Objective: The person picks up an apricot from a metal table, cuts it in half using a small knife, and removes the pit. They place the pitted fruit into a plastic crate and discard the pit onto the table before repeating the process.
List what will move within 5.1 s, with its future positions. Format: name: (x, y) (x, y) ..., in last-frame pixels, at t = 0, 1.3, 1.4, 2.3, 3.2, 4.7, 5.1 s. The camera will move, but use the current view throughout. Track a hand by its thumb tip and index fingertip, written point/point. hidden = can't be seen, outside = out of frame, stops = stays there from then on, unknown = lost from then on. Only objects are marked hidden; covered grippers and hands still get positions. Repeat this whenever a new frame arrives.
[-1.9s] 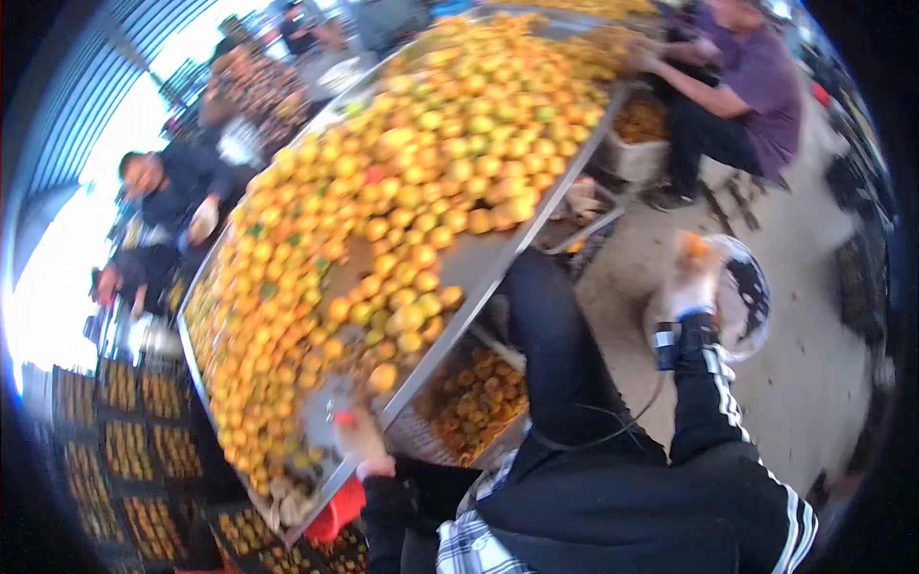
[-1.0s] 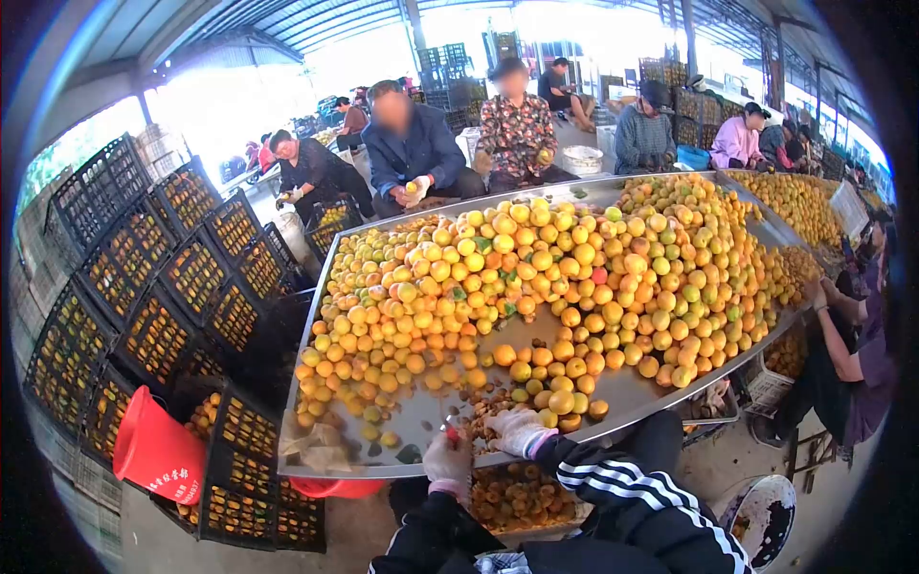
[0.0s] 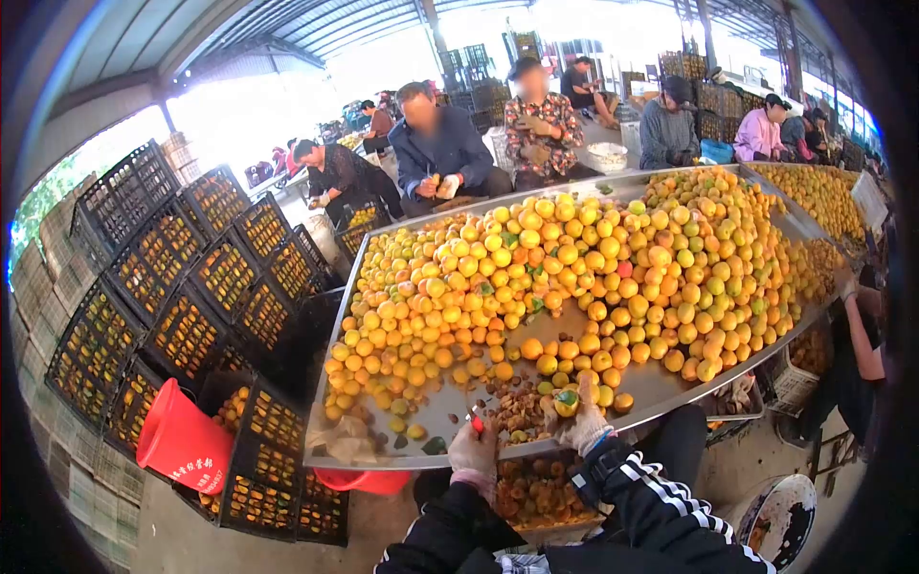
red-handled curved knife: (475, 419) (375, 415) (344, 444) (340, 451) (486, 419) (509, 433) (518, 436)
yellow-orange apricot: (566, 403) (456, 415) (438, 417) (407, 419) (487, 391) (505, 407) (524, 409)
left hand: (490, 423)/(482, 431) (395, 425)/(392, 428) (355, 450)/(343, 450) (363, 466)/(364, 464) (488, 434)/(497, 439) (515, 443)/(505, 434) (523, 445)/(520, 448)
right hand: (587, 378)/(559, 392) (480, 389)/(457, 404) (465, 389)/(439, 404) (448, 379)/(427, 390) (522, 339)/(476, 356) (508, 406)/(494, 393) (517, 416)/(521, 395)

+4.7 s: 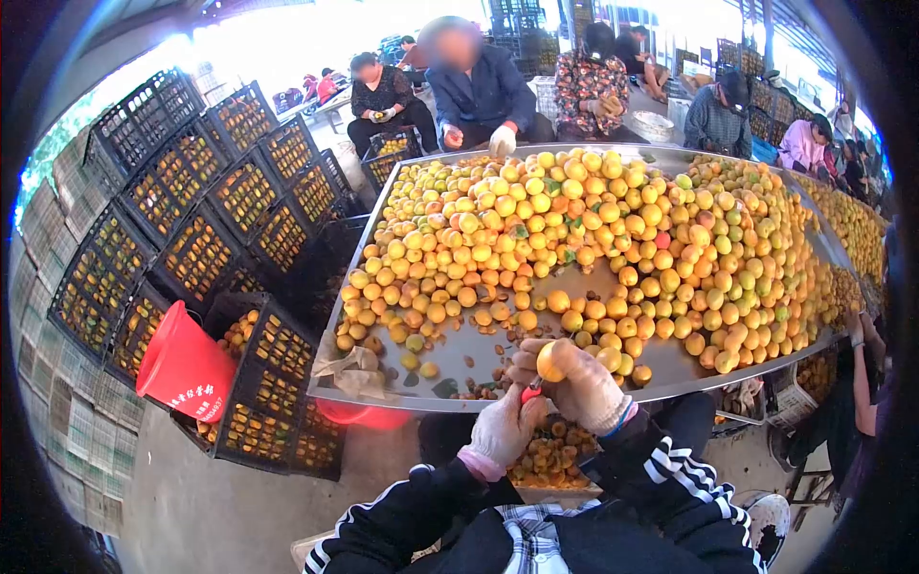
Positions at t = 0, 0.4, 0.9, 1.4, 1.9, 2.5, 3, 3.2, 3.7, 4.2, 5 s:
red-handled curved knife: (534, 387) (542, 392) (540, 393) (582, 395) (523, 314) (491, 353) (495, 377) (495, 375) (515, 416) (520, 391) (467, 356)
yellow-orange apricot: (553, 360) (565, 366) (618, 338) (601, 343) (584, 347) (588, 386) (580, 404) (576, 405) (568, 397) (558, 390) (542, 379)
left hand: (540, 399)/(529, 388) (547, 403)/(541, 405) (554, 410)/(535, 406) (585, 410)/(569, 380) (529, 321)/(573, 334) (546, 377)/(552, 376) (558, 407)/(561, 389) (553, 404)/(556, 393) (560, 423)/(568, 402) (555, 404)/(559, 385) (526, 357)/(522, 344)
right hand: (544, 359)/(528, 342) (547, 371)/(553, 349) (631, 321)/(602, 325) (554, 394)/(546, 387) (603, 327)/(570, 342) (605, 353)/(567, 376) (577, 369)/(566, 386) (573, 378)/(553, 390) (563, 378)/(548, 393) (568, 359)/(540, 368) (539, 377)/(528, 351)

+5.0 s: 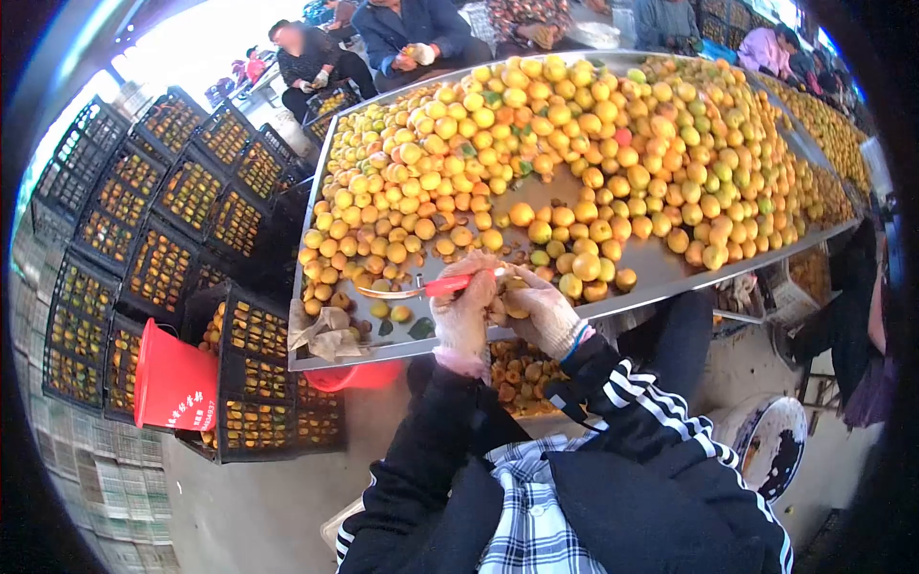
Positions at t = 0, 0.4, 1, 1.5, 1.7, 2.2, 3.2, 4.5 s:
red-handled curved knife: (422, 288) (425, 295) (495, 283) (556, 305) (548, 305) (528, 300) (452, 312) (491, 300)
blemished yellow apricot: (586, 265) (586, 265) (583, 251) (586, 265) (576, 269) (548, 275) (459, 265) (492, 263)
left hand: (488, 277)/(481, 263) (470, 283)/(465, 277) (512, 307)/(521, 314) (557, 324)/(562, 324) (549, 319)/(556, 324) (528, 316)/(538, 324) (451, 330)/(479, 346) (500, 313)/(495, 300)
right hand: (509, 297)/(492, 270) (497, 352)/(496, 341) (584, 254)/(581, 243) (613, 232)/(564, 240) (602, 234)/(552, 239) (571, 236)/(525, 248) (470, 213)/(443, 242) (496, 267)/(471, 253)

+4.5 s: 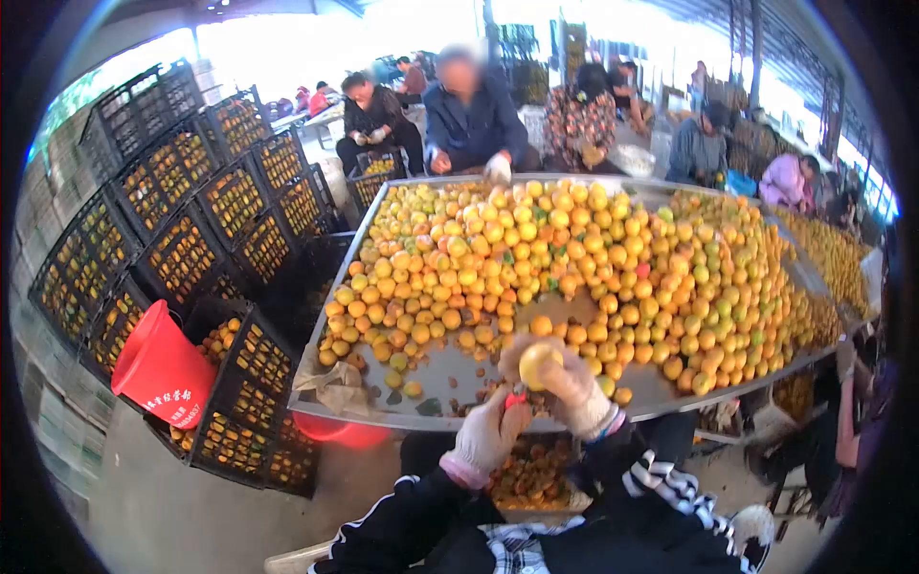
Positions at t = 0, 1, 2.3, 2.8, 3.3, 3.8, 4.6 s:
red-handled curved knife: (517, 395) (502, 420) (528, 401) (528, 403) (522, 406) (567, 449) (557, 378)
blemished yellow apricot: (540, 366) (519, 393) (548, 375) (548, 374) (589, 354) (555, 420) hidden
left hand: (523, 407)/(519, 396) (510, 435)/(500, 423) (531, 415)/(520, 406) (535, 417)/(521, 410) (529, 425)/(514, 402) (546, 439)/(552, 381) (562, 379)/(550, 358)
right hand: (543, 370)/(520, 355) (505, 412)/(506, 377) (537, 395)/(535, 362) (534, 397)/(546, 353) (592, 356)/(575, 345) (543, 429)/(541, 395) (555, 386)/(554, 363)

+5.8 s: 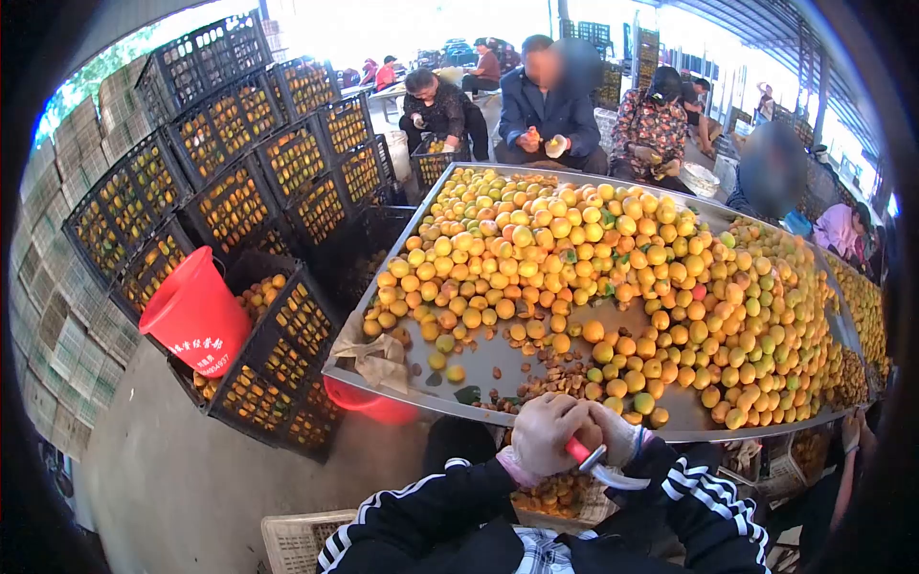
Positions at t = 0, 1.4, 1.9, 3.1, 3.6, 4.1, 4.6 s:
red-handled curved knife: (592, 461) (627, 402) (642, 464) (570, 344) (594, 359) (574, 372) (624, 401)
blemished yellow apricot: hidden hidden hidden (598, 393) (617, 392) (607, 387) hidden
left hand: (590, 436)/(586, 413) (642, 386)/(636, 374) (629, 444)/(622, 421) (602, 385)/(590, 381) (608, 373)/(614, 381) (588, 369)/(596, 372) (630, 393)/(624, 391)
right hand: (574, 438)/(564, 419) (626, 402)/(626, 382) (625, 424)/(608, 416) (591, 425)/(605, 364) (607, 401)/(622, 371) (603, 385)/(612, 372) (606, 399)/(599, 387)

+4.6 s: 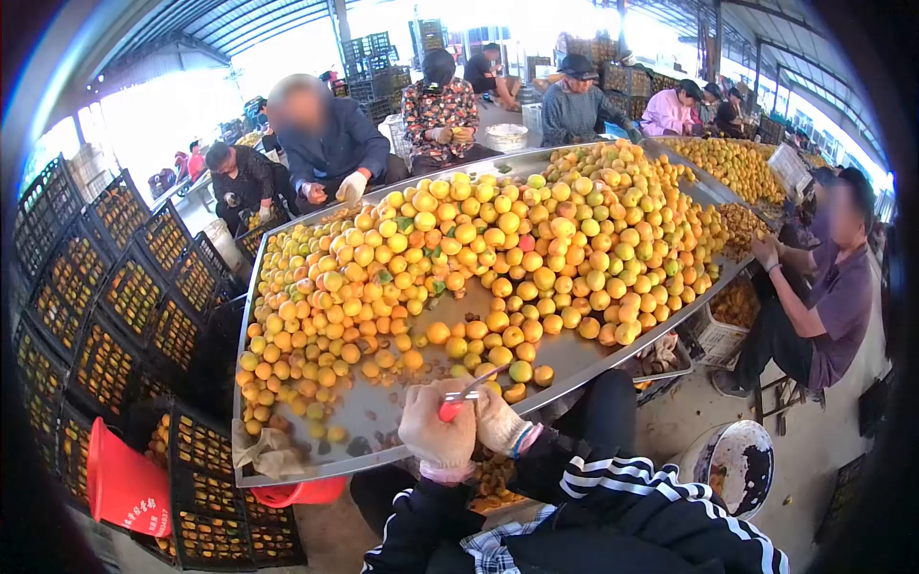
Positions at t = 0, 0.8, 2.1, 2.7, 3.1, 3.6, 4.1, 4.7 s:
red-handled curved knife: (458, 399) (462, 420) (462, 433) (500, 497) (429, 417) (419, 364) (415, 375) (483, 507)
left hand: (459, 389)/(452, 390) (462, 398)/(457, 397) (479, 414)/(468, 408) (490, 478)/(475, 458) (445, 406)/(441, 403) (437, 366)/(442, 365) (416, 415)/(420, 391) (511, 516)/(502, 502)
right hand: (451, 400)/(441, 392) (462, 405)/(447, 395) (473, 434)/(467, 414) (465, 471)/(452, 453) (436, 415)/(422, 401) (466, 377)/(472, 368) (484, 401)/(469, 405) (517, 512)/(485, 495)

